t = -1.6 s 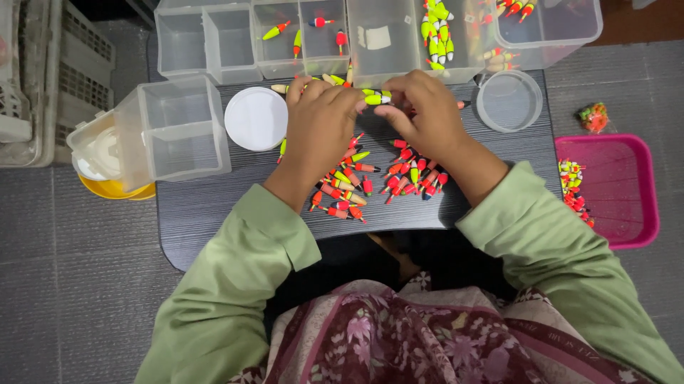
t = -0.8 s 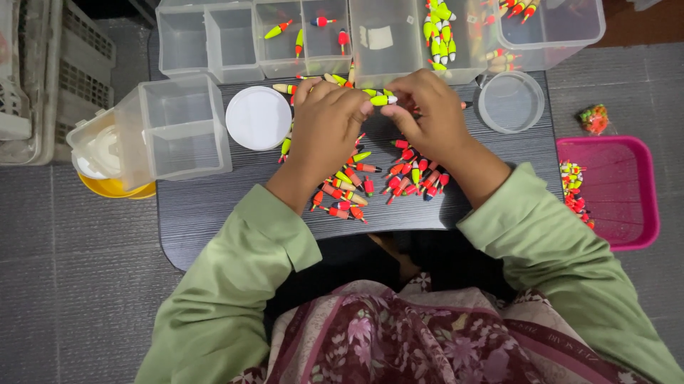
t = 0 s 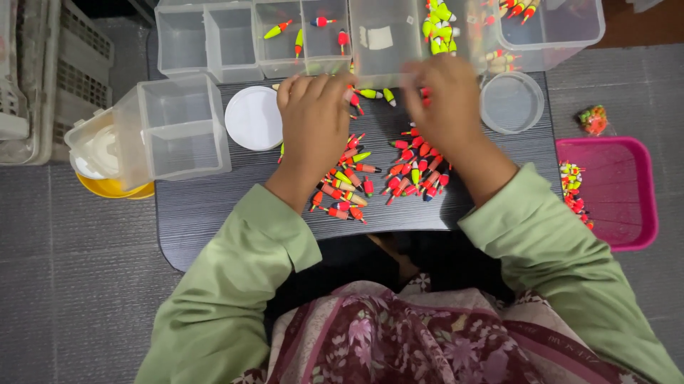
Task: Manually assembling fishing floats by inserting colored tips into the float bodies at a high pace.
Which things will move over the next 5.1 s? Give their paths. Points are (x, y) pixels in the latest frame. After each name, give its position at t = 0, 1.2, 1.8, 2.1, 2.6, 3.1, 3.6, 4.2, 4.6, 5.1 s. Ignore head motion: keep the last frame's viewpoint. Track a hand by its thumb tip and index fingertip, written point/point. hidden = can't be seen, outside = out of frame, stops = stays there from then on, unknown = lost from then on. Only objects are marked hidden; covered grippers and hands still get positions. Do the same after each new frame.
yellow float with white end: (370, 94) (375, 100) (376, 97) (376, 100) stops
left hand: (336, 102)/(354, 84) (360, 101)/(361, 102) (349, 103)/(359, 105) (351, 104)/(361, 105) (355, 103)/(363, 105) (351, 105)/(361, 109) (367, 105)/(366, 104) (367, 104)/(364, 103) (370, 106)/(367, 104) (368, 103)/(366, 111)
right hand: (406, 79)/(409, 78) (378, 100)/(380, 94) (375, 109)/(382, 81) (385, 100)/(389, 104) (384, 100)/(388, 105) (386, 101)/(387, 105) (381, 102)/(382, 102) (380, 108)/(381, 89) (376, 116)/(380, 96) (379, 109)/(380, 95)

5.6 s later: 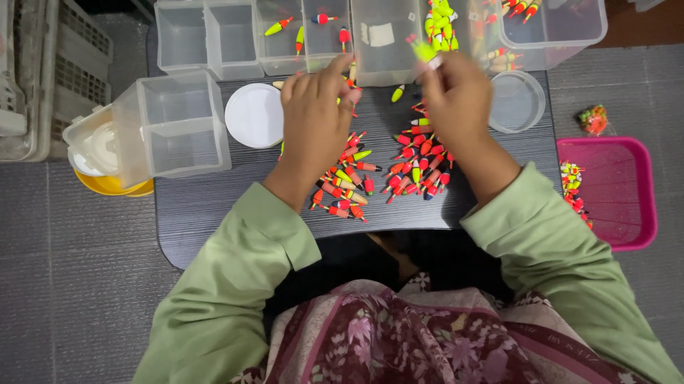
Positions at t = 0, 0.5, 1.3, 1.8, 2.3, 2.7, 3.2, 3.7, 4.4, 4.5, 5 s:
red float with dark end: hidden hidden (349, 90) (376, 106) stops
left hand: (352, 91)/(352, 59) (364, 125)/(343, 103) (345, 95)/(337, 93) (363, 108)/(361, 105) (367, 105)/(365, 102) stops
right hand: (423, 66)/(429, 81) (398, 89)/(396, 76) (383, 107)/(378, 90) (375, 111)/(375, 100) (378, 108)/(382, 100) (378, 108)/(380, 94) (377, 108)/(382, 99) (380, 107)/(381, 97) (378, 110)/(383, 96) (382, 111)/(384, 102) (383, 113)/(389, 113)

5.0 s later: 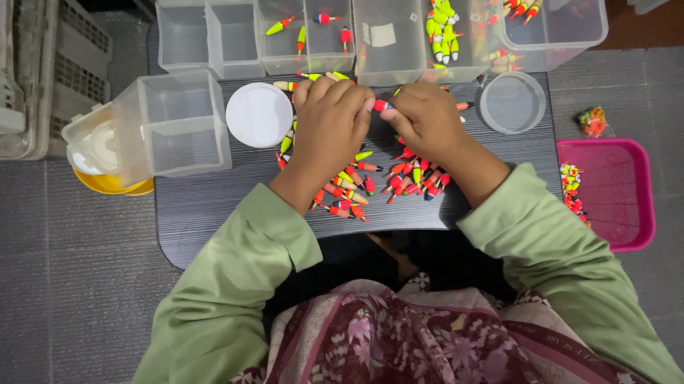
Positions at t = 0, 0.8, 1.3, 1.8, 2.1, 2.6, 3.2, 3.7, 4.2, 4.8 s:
red float with dark end: (382, 106) (356, 78) (329, 22) (329, 22) (329, 22) hidden hidden hidden hidden hidden
tan wooden float: hidden hidden hidden hidden hidden hidden hidden hidden (359, 88) (336, 69)
clear two-compartment plastic box: (306, 34) (306, 34) (306, 34) (306, 34) (306, 34) (307, 17) (306, 20) (308, 26) (303, 28) (303, 28)
left hand: (371, 101)/(369, 101) (345, 85)/(345, 86) (338, 78)/(350, 60) (351, 95)/(357, 71) (361, 96)/(358, 62) (342, 45)/(331, 1) (325, 57)/(353, 27) (369, 84)/(363, 53) (360, 90)/(350, 92) (334, 72)/(328, 73)
right hand: (385, 113)/(390, 113) (391, 103)/(386, 107) (385, 98)/(387, 91) (411, 76)/(399, 69) (416, 72)/(405, 65) (416, 72)/(409, 64) (417, 73)/(410, 65) (415, 72)/(411, 65) (417, 72)/(411, 66) (416, 75)/(403, 66)

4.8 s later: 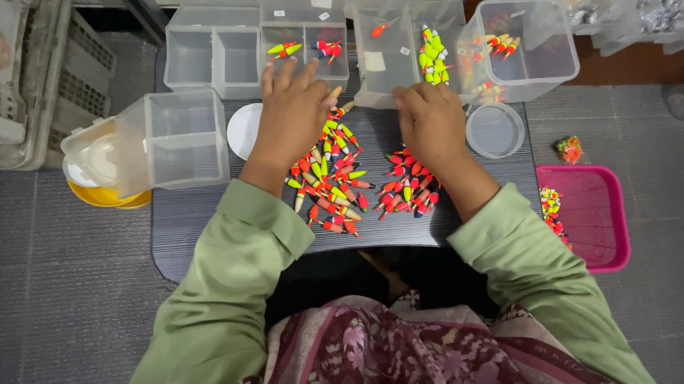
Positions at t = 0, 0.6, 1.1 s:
tan wooden float: (333, 95) (336, 82) (332, 75)
left hand: (332, 98)/(325, 98) (332, 89)/(328, 87) (333, 84)/(324, 84)
right hand: (407, 103)/(395, 94) (401, 104)/(386, 99) (389, 108)/(384, 95)

